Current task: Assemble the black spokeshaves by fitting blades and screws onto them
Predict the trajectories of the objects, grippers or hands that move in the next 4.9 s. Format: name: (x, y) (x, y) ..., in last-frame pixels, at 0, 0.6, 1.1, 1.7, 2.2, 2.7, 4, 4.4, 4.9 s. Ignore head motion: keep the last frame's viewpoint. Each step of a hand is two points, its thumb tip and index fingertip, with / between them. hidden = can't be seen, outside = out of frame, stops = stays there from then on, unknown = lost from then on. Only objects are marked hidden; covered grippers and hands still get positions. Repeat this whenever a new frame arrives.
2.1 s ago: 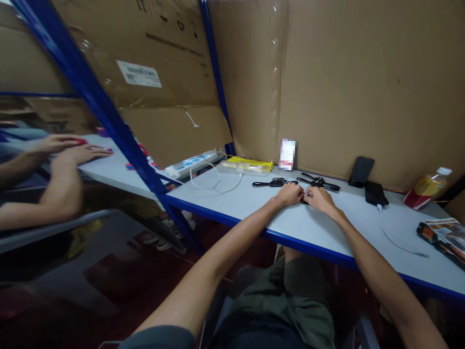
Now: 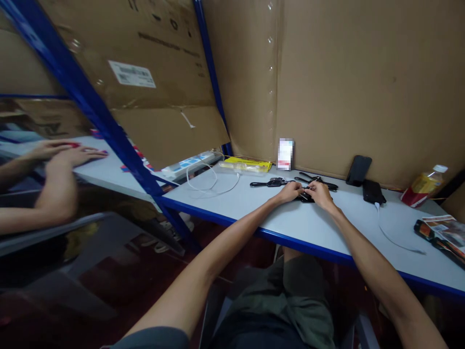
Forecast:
black spokeshave: (305, 198) (306, 197) (308, 198) (308, 198) (308, 198) (310, 199) (290, 184) stops
black spokeshave: (315, 181) (315, 181) (315, 181) (315, 181) (314, 182) (316, 184) (327, 196) (315, 198) (310, 199)
left hand: (304, 190)/(299, 194) (302, 186)/(298, 193) (294, 181)/(294, 188) (286, 181)/(284, 185) (285, 183)/(284, 185) (309, 194)/(309, 188) (292, 183)/(294, 181) (306, 193)/(304, 195) (305, 194)/(303, 197)
right hand: (306, 190)/(307, 189) (308, 189)/(308, 187) (312, 189)/(308, 187) (316, 192)/(317, 192) (325, 182)/(322, 182) (329, 188)/(324, 183) (338, 202)/(337, 201) (317, 194)/(322, 198) (314, 194)/(318, 196)

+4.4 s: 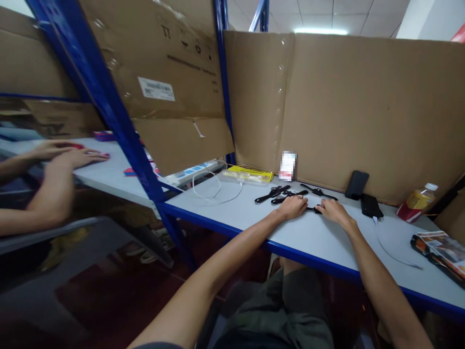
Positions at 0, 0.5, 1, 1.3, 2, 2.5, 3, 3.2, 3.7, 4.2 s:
right hand: (317, 206)/(322, 210) (314, 206)/(318, 208) (313, 208)/(315, 209) (315, 209)/(314, 209) (319, 208)/(311, 210) (319, 208)/(311, 209) (320, 208)/(311, 209) (321, 208)/(314, 211) (322, 207)/(314, 211) (319, 208)/(310, 211)

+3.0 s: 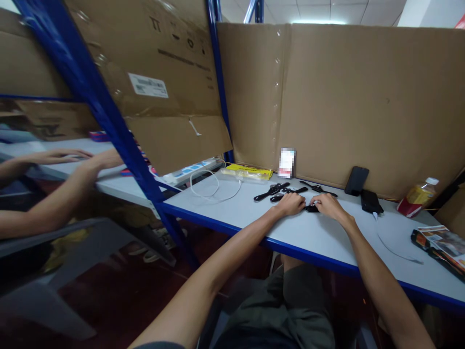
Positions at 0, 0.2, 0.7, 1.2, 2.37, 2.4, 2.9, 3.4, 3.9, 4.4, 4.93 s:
right hand: (320, 205)/(311, 206) (321, 205)/(313, 208) (322, 204)/(314, 208) (319, 205)/(310, 208) (317, 205)/(314, 206) (316, 205)/(314, 206) (316, 206)/(312, 205) (312, 204)/(313, 204) (319, 197)/(320, 199) stops

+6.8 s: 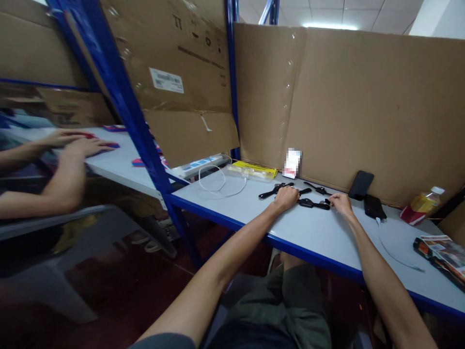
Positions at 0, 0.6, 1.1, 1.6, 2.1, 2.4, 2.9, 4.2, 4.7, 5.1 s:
black spokeshave: (306, 203) (306, 204) (304, 201) (299, 195) (299, 195) (300, 194) (301, 194) hidden hidden hidden
black spokeshave: (320, 190) (321, 190) (328, 196) (338, 204) (323, 213) (311, 214) (311, 210) stops
left hand: (297, 194)/(294, 197) (296, 195)/(294, 198) (293, 193)/(292, 197) (291, 193)/(290, 195) (291, 192)/(290, 194) (291, 191)/(289, 193) (306, 195)/(301, 200) (306, 203)/(303, 206) stops
right hand: (327, 198)/(328, 200) (337, 200)/(332, 194) (344, 204)/(342, 203) (344, 213)/(344, 214) (335, 221)/(331, 218) (321, 219)/(318, 216) (322, 214)/(318, 210) (310, 206)/(314, 210) (315, 208)/(311, 211) (315, 208)/(309, 211)

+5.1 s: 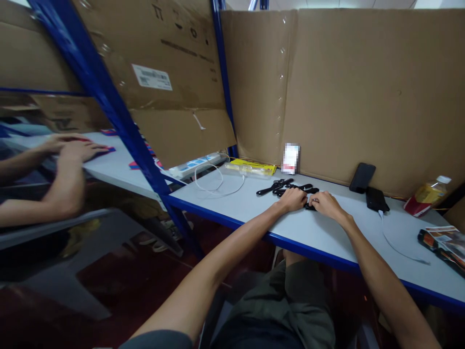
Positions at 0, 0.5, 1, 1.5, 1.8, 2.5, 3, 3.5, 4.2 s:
right hand: (315, 203)/(309, 206) (319, 202)/(314, 206) (321, 201)/(315, 204) (317, 202)/(311, 200) (320, 202)/(316, 207) (321, 202)/(316, 205) (315, 203)/(309, 203) (311, 201)/(313, 200) (316, 195)/(319, 198)

